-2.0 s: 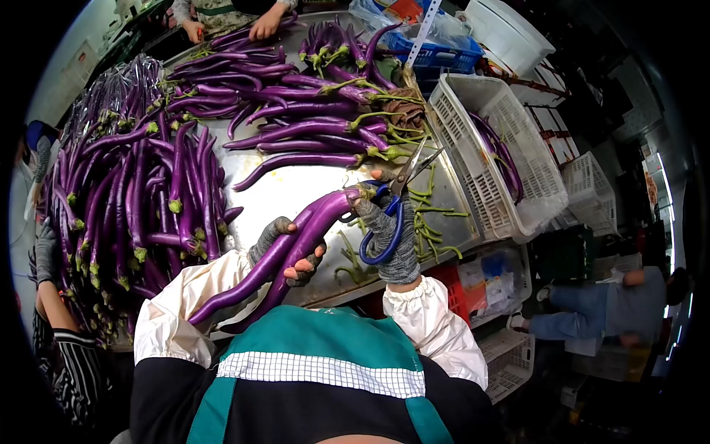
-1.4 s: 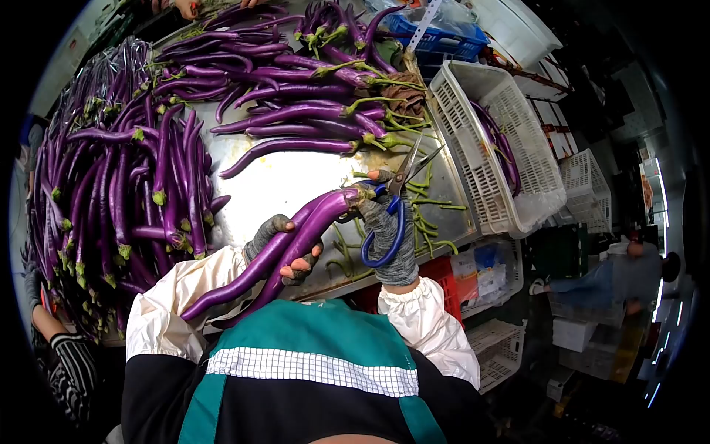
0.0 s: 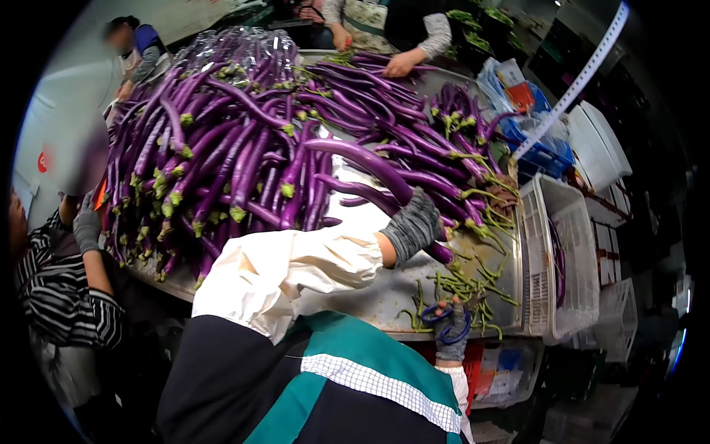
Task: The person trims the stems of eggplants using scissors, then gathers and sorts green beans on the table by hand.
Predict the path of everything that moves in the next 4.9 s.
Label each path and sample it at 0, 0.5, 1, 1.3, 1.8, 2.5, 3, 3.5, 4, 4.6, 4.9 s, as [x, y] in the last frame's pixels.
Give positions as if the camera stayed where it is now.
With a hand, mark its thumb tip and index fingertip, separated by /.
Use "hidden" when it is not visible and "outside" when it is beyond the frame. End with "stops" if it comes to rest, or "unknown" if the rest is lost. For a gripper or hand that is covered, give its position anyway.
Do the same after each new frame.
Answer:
blue-handled scissors: [449, 314] [449, 322] [445, 321] [454, 320] [456, 321] [458, 322] [456, 320] [454, 328] [467, 325] [474, 314] [467, 318]
pair of long purple eggplants: [383, 183] [309, 49] hidden hidden hidden hidden hidden hidden hidden hidden hidden
long straight purple eggplant: hidden hidden hidden hidden hidden hidden [445, 160] [424, 214] [437, 251] [419, 290] [422, 277]
left hand: [430, 231]/[436, 218] [311, 115]/[333, 118] [168, 94]/[178, 81] [152, 95]/[159, 82] [138, 86]/[145, 73] [436, 181]/[438, 173] [467, 121]/[468, 118] [452, 172]/[461, 180] [462, 235]/[468, 247] [444, 282]/[442, 292] [450, 279]/[447, 282]
right hand: [459, 304]/[455, 297] [459, 310]/[452, 303] [456, 311]/[449, 304] [458, 314]/[452, 305] [456, 314]/[451, 305] [460, 315]/[453, 306] [456, 312]/[451, 303] [453, 321]/[451, 311] [471, 322]/[461, 310] [479, 315]/[460, 309] [475, 313]/[463, 311]

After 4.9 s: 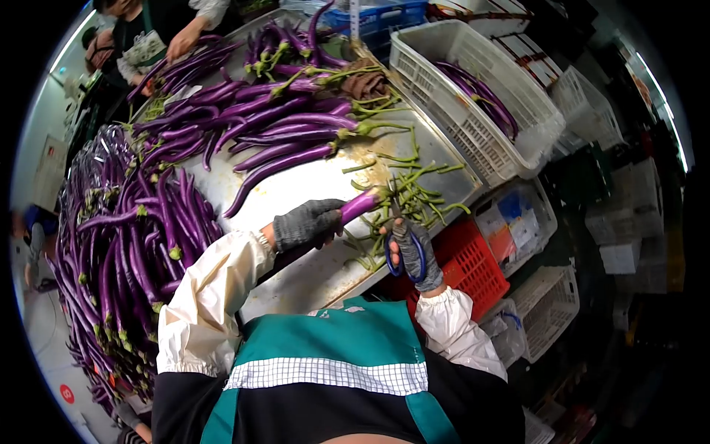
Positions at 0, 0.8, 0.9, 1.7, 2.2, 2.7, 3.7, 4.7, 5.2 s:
blue-handled scissors: [401, 231] [406, 243] [406, 246] [415, 239] [405, 227] [401, 232] [407, 235] [410, 243] [408, 235]
long straight purple eggplant: [316, 231] [285, 185] [281, 181] [281, 144] [271, 170] [270, 184] [242, 184] [44, 204] hidden
slender purple eggplant: hidden hidden hidden hidden [316, 171] [314, 186] [254, 168] [44, 225] hidden
left hand: [342, 212]/[350, 213] [332, 201]/[337, 191] [311, 186]/[313, 176] [308, 145]/[326, 128] [324, 178]/[345, 168] [321, 194]/[344, 186] [239, 136]/[259, 131] [39, 209]/[43, 206] [112, 191]/[107, 186]
right hand: [404, 220]/[390, 227] [413, 232]/[390, 240] [411, 235]/[389, 240] [403, 229]/[402, 226] [396, 233]/[410, 203] [387, 233]/[409, 206] [406, 224]/[390, 232] [411, 221]/[398, 228] [409, 227]/[394, 229]

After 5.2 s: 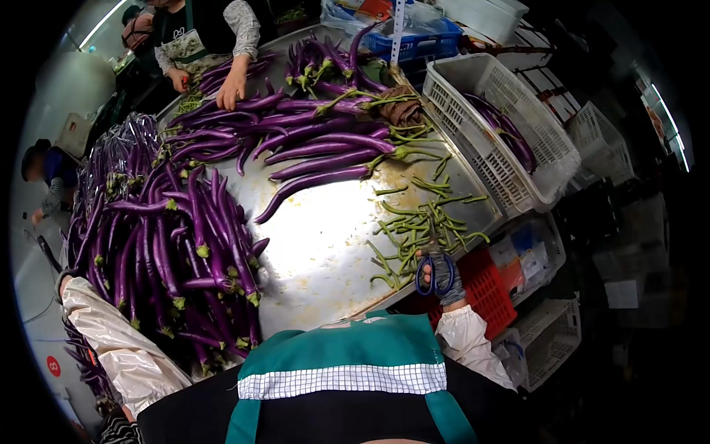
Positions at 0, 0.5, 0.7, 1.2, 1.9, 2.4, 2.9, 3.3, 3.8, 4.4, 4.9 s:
blue-handled scissors: [433, 258] [435, 258] [437, 259] [426, 238] [412, 242] [425, 261] [432, 256] [410, 247] [413, 252] [441, 253] [439, 254]
long purple eggplant: [324, 163] [324, 163] [336, 151] [339, 167] [340, 179] [326, 187] [323, 195] [319, 209] [318, 199] [261, 146] [268, 168]
curved purple eggplant: [311, 181] [311, 181] [311, 181] [311, 181] [311, 181] [311, 181] [325, 185] [318, 197] [299, 194] [282, 159] [295, 169]
left hand: [141, 179]/[135, 173] [276, 129]/[294, 110] [381, 158]/[390, 140] [376, 180]/[384, 171] [374, 201]/[380, 191] [345, 183]/[349, 170] [350, 193]/[358, 178] [353, 212]/[365, 192] [366, 219]/[367, 207] [262, 113]/[262, 108] [242, 132]/[244, 133]
right hand: [435, 250]/[420, 251] [436, 251]/[421, 253] [440, 251]/[424, 253] [408, 241]/[420, 233] [399, 240]/[405, 245] [425, 250]/[412, 257] [419, 254]/[423, 249] [391, 251]/[407, 239] [399, 241]/[401, 248] [447, 242]/[429, 244] [443, 241]/[426, 244]

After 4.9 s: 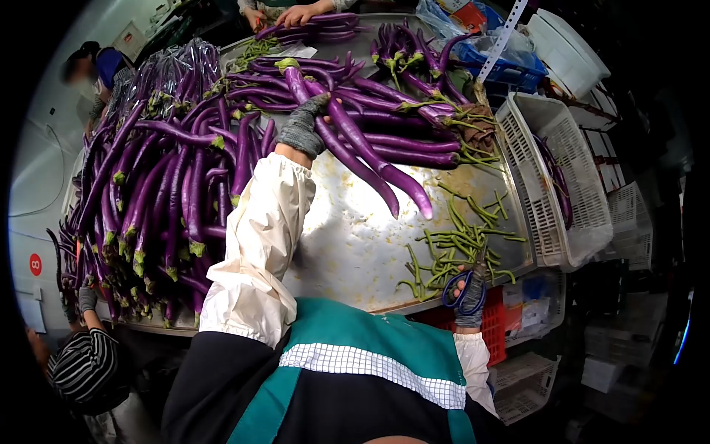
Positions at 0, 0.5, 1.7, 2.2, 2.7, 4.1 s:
blue-handled scissors: [470, 280] [469, 279] [461, 284] [461, 279] [463, 277] [453, 265]
long purple eggplant: [333, 139] [343, 139] [77, 159] hidden hidden hidden
curved purple eggplant: [366, 150] [382, 163] [88, 132] hidden hidden hidden
left hand: [327, 93]/[327, 95] [349, 102]/[348, 104] [62, 149]/[70, 148] [105, 163]/[104, 163] [164, 83]/[165, 73] [435, 209]/[449, 201]
right hand: [479, 269]/[461, 267] [477, 267]/[458, 267] [470, 265]/[458, 262] [465, 268]/[453, 266] [462, 266]/[451, 267] [436, 263]/[451, 248]

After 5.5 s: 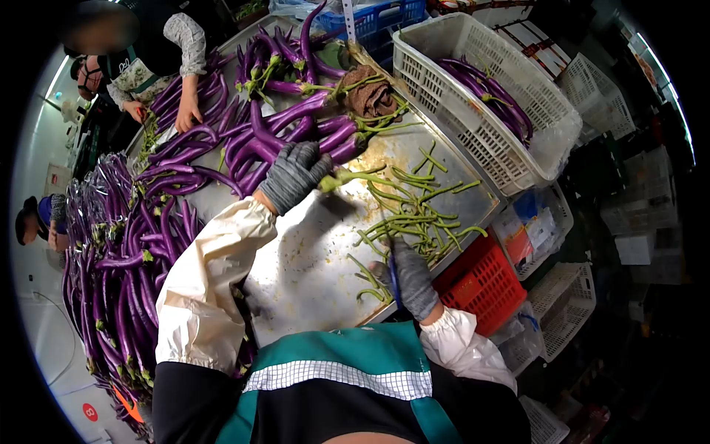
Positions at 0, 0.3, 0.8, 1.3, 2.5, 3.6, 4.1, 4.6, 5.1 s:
blue-handled scissors: [392, 266] [388, 253] [391, 257] [389, 259] [425, 275] [402, 272] [349, 211] [418, 259] [412, 262]
bunch of purple eggplants: [277, 150] [287, 181] [294, 191] [293, 194] [181, 187] [215, 201] [252, 207] [53, 261] [78, 307]
left hand: [317, 170]/[327, 155] [329, 198]/[344, 183] [339, 219]/[354, 202] [342, 224]/[355, 204] [167, 185]/[165, 160] [146, 231]/[152, 215] [176, 223]/[185, 209] [45, 305]/[46, 296] [80, 312]/[82, 310]
right hand: [370, 262]/[389, 245] [360, 267]/[387, 241] [367, 266]/[393, 246] [365, 266]/[387, 244] [427, 260]/[406, 267] [392, 255]/[380, 247] [328, 197]/[321, 174] [414, 238]/[405, 232] [409, 248]/[406, 236]

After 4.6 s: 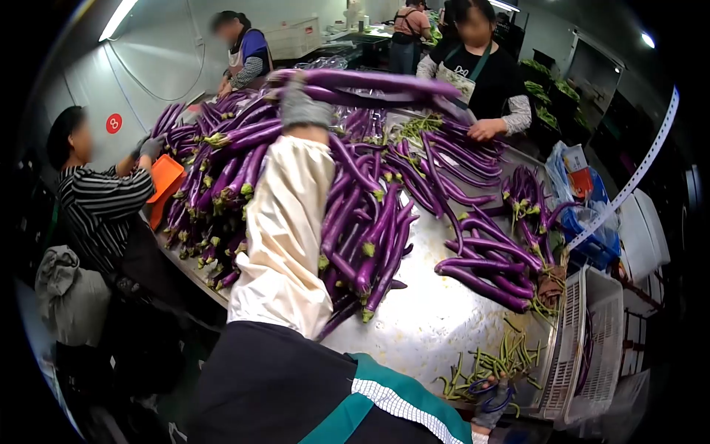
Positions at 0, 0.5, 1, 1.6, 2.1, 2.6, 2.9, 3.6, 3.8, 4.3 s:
blue-handled scissors: [494, 391] [492, 389] [488, 393] [494, 391] [498, 392] [499, 384] [510, 375] [510, 376] [495, 378] [483, 387]
bunch of purple eggplants: [361, 87] [270, 112] hidden hidden hidden hidden hidden hidden hidden hidden
tapered purple eggplant: hidden hidden [486, 289] [486, 289] [495, 294] [504, 294] [496, 320] [493, 327] [491, 315] [456, 308]
left hand: [302, 72]/[308, 73] [268, 116]/[266, 118] [273, 130]/[269, 131] [399, 153]/[405, 149] [502, 279]/[508, 265] [506, 304]/[517, 292] [498, 331]/[509, 324] [494, 338]/[507, 330] [504, 320]/[506, 316] [486, 278]/[486, 284]
right hand: [508, 378]/[503, 372] [502, 380]/[502, 374] [497, 383]/[496, 376] [498, 386]/[493, 375] [503, 391]/[496, 378] [502, 387]/[493, 372] [515, 381]/[502, 360] [520, 373]/[503, 367] [503, 375]/[492, 368] [494, 384]/[475, 376]

